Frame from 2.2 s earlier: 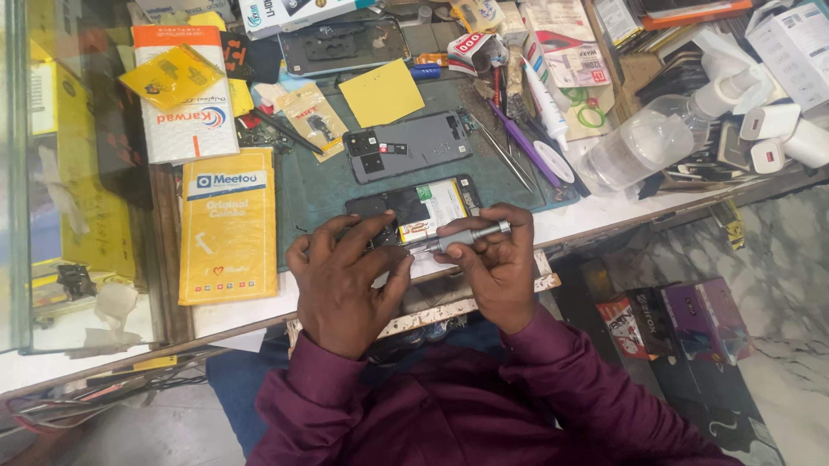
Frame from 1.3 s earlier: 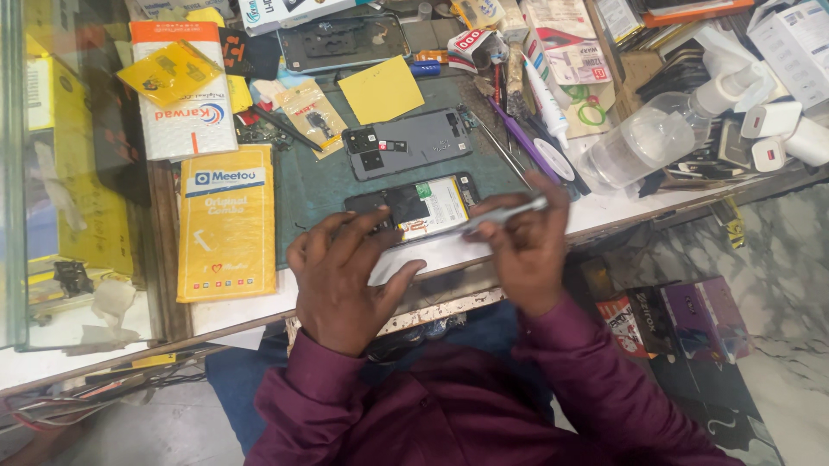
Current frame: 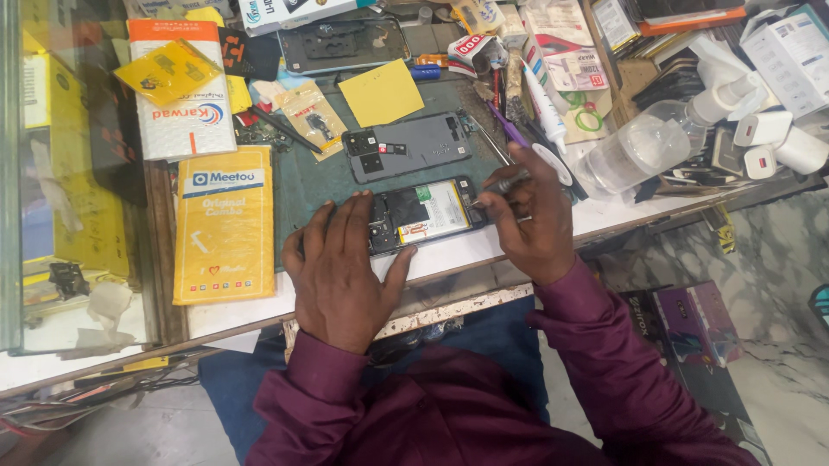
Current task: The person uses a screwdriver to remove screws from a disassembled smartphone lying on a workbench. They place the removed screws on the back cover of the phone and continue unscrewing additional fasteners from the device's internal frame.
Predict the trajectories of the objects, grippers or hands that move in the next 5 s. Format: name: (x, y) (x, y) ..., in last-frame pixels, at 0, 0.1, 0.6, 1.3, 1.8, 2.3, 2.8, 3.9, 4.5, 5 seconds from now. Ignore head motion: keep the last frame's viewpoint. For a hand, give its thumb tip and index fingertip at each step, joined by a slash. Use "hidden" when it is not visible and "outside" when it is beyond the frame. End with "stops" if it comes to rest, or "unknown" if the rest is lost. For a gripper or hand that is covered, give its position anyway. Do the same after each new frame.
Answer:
silver precision screwdriver: (503, 185) (496, 186) (489, 180) (496, 179) (485, 188) (511, 142) (498, 130) (477, 105) (490, 106) (491, 107)
left hand: (411, 247)/(362, 193) (411, 247)/(362, 192) (411, 247)/(362, 193) (410, 248)/(362, 194) (410, 249)/(362, 196) (401, 264)/(359, 212) (402, 260)/(361, 205) unknown
right hand: (490, 193)/(517, 141) (482, 199)/(502, 146) (471, 192)/(487, 140) (481, 198)/(486, 140) (483, 205)/(477, 157) (504, 148)/(538, 114) (487, 136)/(517, 102) (468, 98)/(491, 69) (478, 105)/(503, 72) (476, 108)/(502, 75)

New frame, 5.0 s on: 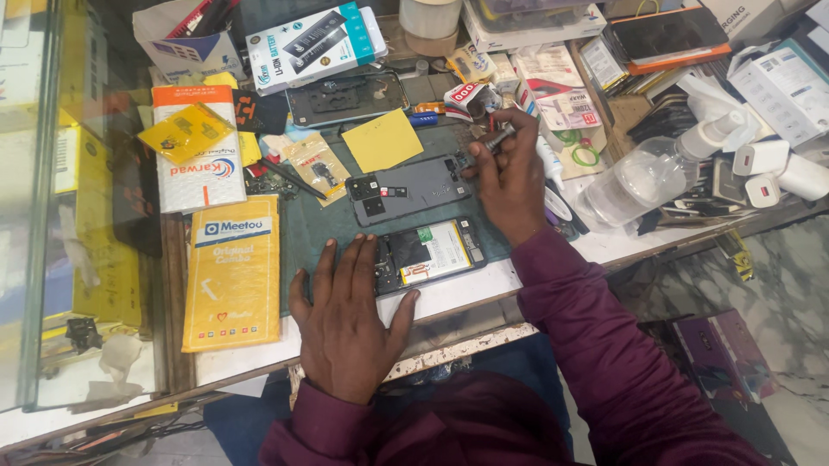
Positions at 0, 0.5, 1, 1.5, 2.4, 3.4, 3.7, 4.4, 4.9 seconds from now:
silver precision screwdriver: (490, 146) (512, 189) (507, 188) (508, 187) (500, 202) (509, 194) (505, 195) (494, 194) (506, 185)
right hand: (475, 147)/(498, 116) (503, 177)/(528, 149) (498, 177)/(522, 151) (498, 178)/(521, 150) (485, 213)/(515, 167) (491, 208)/(525, 157) (489, 207)/(518, 160) (483, 212)/(500, 157) (491, 201)/(519, 149)

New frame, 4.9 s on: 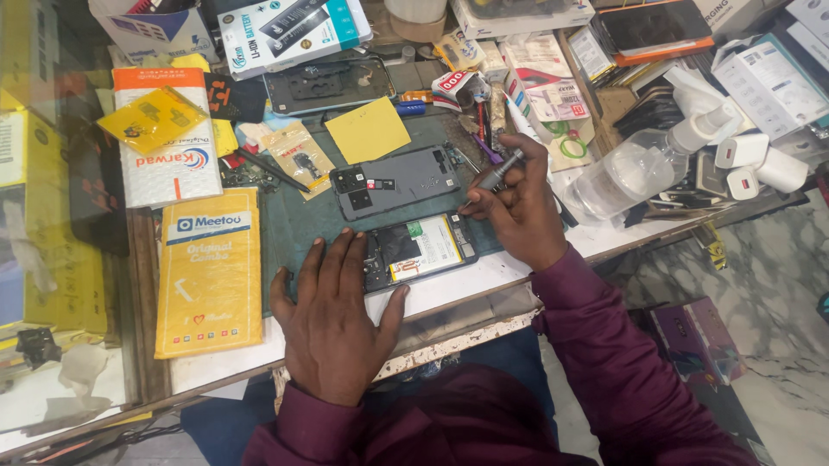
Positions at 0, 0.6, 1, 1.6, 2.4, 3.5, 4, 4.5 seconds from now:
silver precision screwdriver: (494, 177) (491, 179) (474, 186) (479, 185) (484, 185) (483, 159) (454, 141) (465, 134)
right hand: (478, 193)/(506, 140) (474, 194)/(504, 137) (472, 203)/(469, 149) (476, 198)/(475, 153) (470, 199)/(482, 148) (468, 172)/(499, 113) (440, 152)/(461, 97) (449, 143)/(476, 93)

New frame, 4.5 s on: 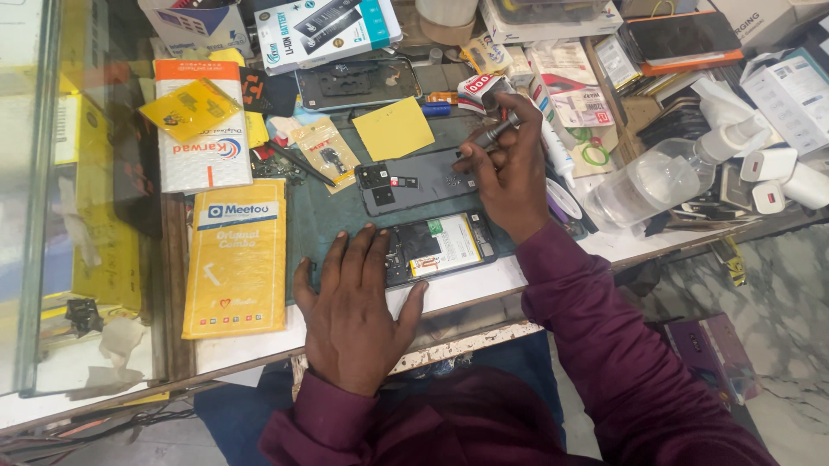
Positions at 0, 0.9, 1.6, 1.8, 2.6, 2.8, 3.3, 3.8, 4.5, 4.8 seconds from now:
silver precision screwdriver: (487, 137) (495, 134) (518, 148) (538, 185) (515, 197) (521, 198) (526, 202) (517, 203) (502, 207) (497, 208)
left hand: (420, 282)/(380, 234) (421, 282)/(378, 233) (423, 282)/(380, 233) (421, 283)/(379, 234) (414, 281)/(374, 236) (412, 282)/(373, 230) (410, 292)/(375, 230) (409, 291)/(377, 228) (409, 287)/(372, 225) (413, 283)/(359, 227)
right hand: (470, 146)/(500, 97) (480, 139)/(510, 93) (500, 161)/(549, 100) (523, 194)/(578, 135) (501, 214)/(536, 165) (506, 212)/(544, 165) (510, 217)/(553, 170) (502, 224)/(538, 173) (492, 224)/(513, 178) (490, 224)/(503, 179)

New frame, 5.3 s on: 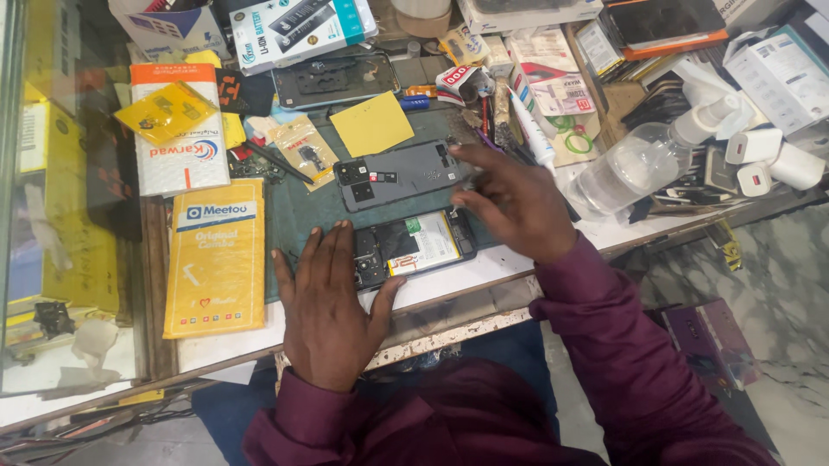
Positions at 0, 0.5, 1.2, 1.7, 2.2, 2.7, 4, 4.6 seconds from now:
silver precision screwdriver: (469, 184) (468, 182) (468, 185) (468, 182) (509, 158) (456, 140) (438, 231) (434, 230)
left hand: (400, 278)/(342, 224) (399, 274)/(343, 225) (398, 276)/(344, 226) (398, 276)/(344, 225) (398, 277)/(346, 226) (399, 276)/(348, 227) (389, 280)/(380, 267) (382, 279)/(383, 266)
right hand: (459, 199)/(458, 139) (465, 191)/(457, 141) (459, 201)/(452, 149) (463, 198)/(462, 145) (487, 164)/(528, 121) (436, 154)/(460, 107) (426, 247)/(455, 212) (424, 245)/(445, 207)

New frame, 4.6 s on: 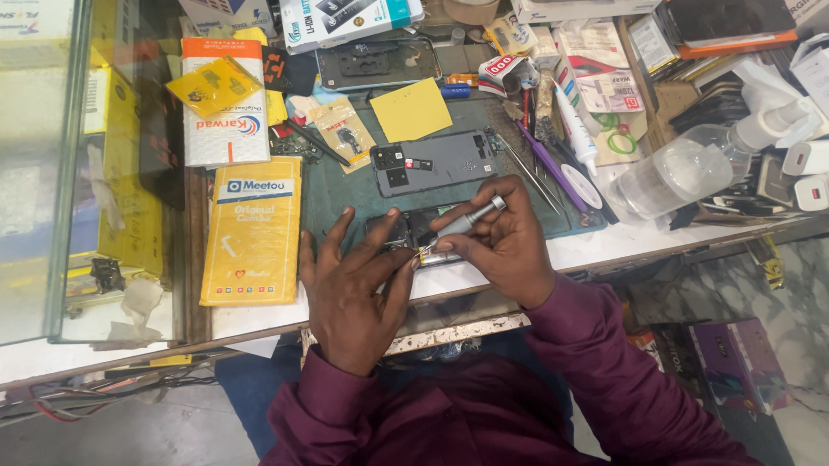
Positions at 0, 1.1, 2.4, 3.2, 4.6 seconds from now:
silver precision screwdriver: (464, 223) (553, 228) (522, 222) (527, 214) (510, 126)
left hand: (409, 267)/(410, 254) (428, 277)/(384, 208) (425, 269)/(385, 219) stops
right hand: (452, 237)/(477, 200) (528, 236)/(584, 188) (513, 235)/(509, 189) (514, 238)/(528, 176) (492, 136)/(530, 75)

